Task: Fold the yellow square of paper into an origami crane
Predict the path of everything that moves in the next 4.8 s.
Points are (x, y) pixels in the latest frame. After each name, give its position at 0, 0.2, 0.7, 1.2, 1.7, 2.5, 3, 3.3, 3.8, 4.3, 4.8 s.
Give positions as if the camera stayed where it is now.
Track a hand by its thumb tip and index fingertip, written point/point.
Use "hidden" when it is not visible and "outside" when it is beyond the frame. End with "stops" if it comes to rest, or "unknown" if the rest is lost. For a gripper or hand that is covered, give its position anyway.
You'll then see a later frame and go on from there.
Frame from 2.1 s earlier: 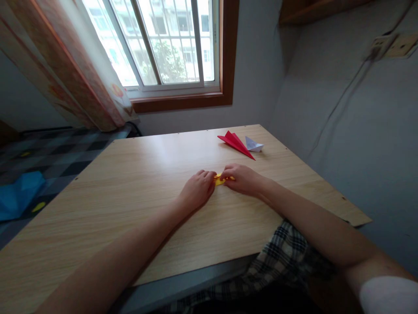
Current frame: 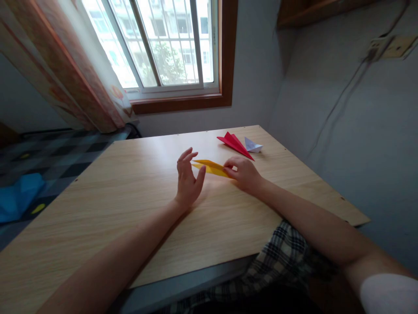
yellow origami paper crane: (216, 169) (221, 162) (216, 170) (216, 173) (216, 173) (217, 175) (216, 176) (216, 178) (218, 181) (219, 184) (219, 186)
left hand: (204, 167)/(199, 155) (202, 165)/(195, 159) (216, 172)/(210, 172) (216, 172)/(212, 172) (216, 173)/(214, 173) (218, 174)/(213, 173) (216, 172)/(208, 162) (217, 171)/(215, 176) (219, 174)/(218, 179) (220, 175)/(221, 183) (221, 176)/(221, 183)
right hand: (224, 168)/(224, 172) (223, 163)/(224, 165) (216, 171)/(217, 173) (216, 172)/(216, 173) (215, 174)/(213, 173) (213, 179)/(211, 176) (215, 172)/(211, 175) (214, 174)/(212, 179) (216, 170)/(215, 178) (218, 167)/(220, 177) (220, 163)/(222, 171)

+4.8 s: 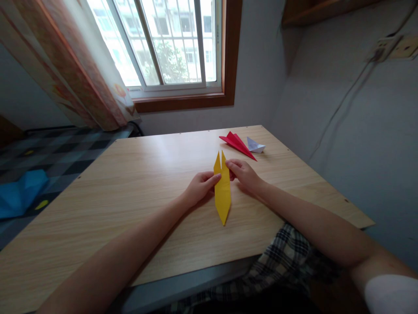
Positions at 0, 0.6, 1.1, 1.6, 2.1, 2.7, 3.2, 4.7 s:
yellow origami paper crane: (222, 186) (215, 178) (218, 178) (219, 177) (220, 177) (220, 180) (222, 192) (219, 179)
left hand: (224, 176)/(224, 183) (215, 168)/(215, 173) (217, 170)/(218, 173) (218, 171)/(220, 174) (214, 166)/(221, 173) (223, 178)/(222, 180) (224, 187)/(222, 192) (218, 171)/(210, 170)
right hand: (223, 162)/(224, 170) (221, 176)/(215, 176) (221, 175)/(220, 176) (218, 172)/(220, 174) (218, 172)/(224, 171) (219, 171)/(221, 167) (222, 166)/(225, 172) (218, 174)/(219, 175)

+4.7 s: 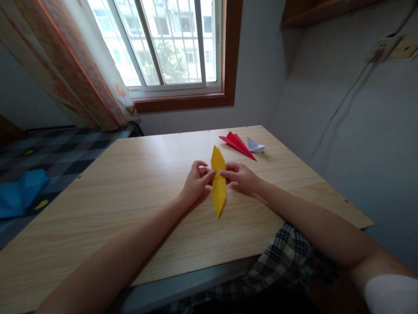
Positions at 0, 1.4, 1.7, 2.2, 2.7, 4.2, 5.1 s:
yellow origami paper crane: (219, 179) (215, 176) (216, 176) (215, 165) (216, 163) (225, 181) (214, 162)
left hand: (218, 171)/(210, 170) (215, 170)/(215, 168) (214, 170)/(213, 165) (216, 171)/(214, 166) (217, 171)/(215, 166) (226, 187)/(224, 185) (215, 168)/(214, 168)
right hand: (218, 174)/(219, 175) (225, 176)/(215, 171) (222, 178)/(218, 174) (220, 173)/(222, 174) (219, 171)/(223, 170) (222, 165)/(230, 173) (219, 172)/(221, 170)

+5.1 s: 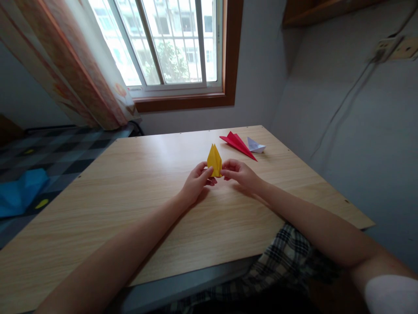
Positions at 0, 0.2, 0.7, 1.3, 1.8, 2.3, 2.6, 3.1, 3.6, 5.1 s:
right hand: (220, 172)/(221, 170) (220, 174)/(221, 172) (219, 174)/(220, 171) (219, 171)/(222, 167) (219, 172)/(221, 169) (220, 171)/(223, 165) (219, 171)/(223, 173) (220, 172)/(222, 162) (221, 172)/(221, 166) (220, 173)/(224, 169)

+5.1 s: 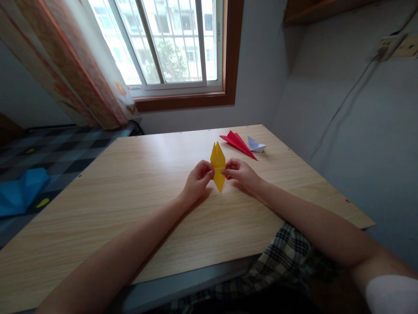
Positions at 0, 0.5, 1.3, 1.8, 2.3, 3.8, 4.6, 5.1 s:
yellow origami paper crane: (218, 167) (222, 161) (220, 165) (219, 169) (218, 168) (228, 181) (232, 191) (234, 191)
left hand: (218, 172)/(211, 171) (219, 173)/(220, 169) (221, 171)/(216, 170) (218, 170)/(215, 169) (217, 167)/(215, 169) (227, 180)/(223, 183) (219, 174)/(218, 171) (220, 175)/(218, 174)
right hand: (220, 172)/(224, 169) (219, 172)/(223, 167) (223, 167)/(227, 156) (222, 171)/(217, 170) (225, 171)/(217, 174) (221, 166)/(227, 168) (216, 179)/(220, 182) (217, 177)/(219, 180)

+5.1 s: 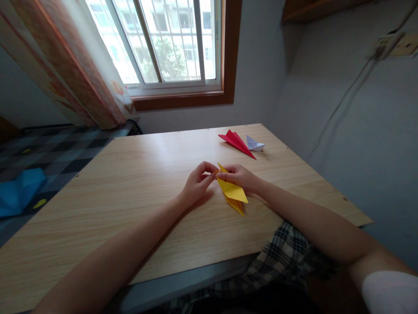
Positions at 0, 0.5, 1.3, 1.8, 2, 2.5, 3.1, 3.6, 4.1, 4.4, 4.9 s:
yellow origami paper crane: (232, 190) (230, 187) (234, 176) (218, 168) (214, 166) (220, 168) stops
left hand: (218, 175)/(216, 173) (217, 175)/(216, 173) (228, 181)/(225, 194) (216, 170)/(215, 174) (212, 167)/(212, 172) (214, 170)/(213, 177) (217, 168)/(215, 179) (216, 166)/(214, 177) (214, 164)/(213, 175) stops
right hand: (216, 177)/(218, 180) (217, 169)/(220, 175) (233, 153)/(239, 164) (238, 148)/(229, 150) (230, 150)/(227, 159) (223, 160)/(225, 166) (227, 156)/(228, 163) (230, 153)/(230, 160) stops

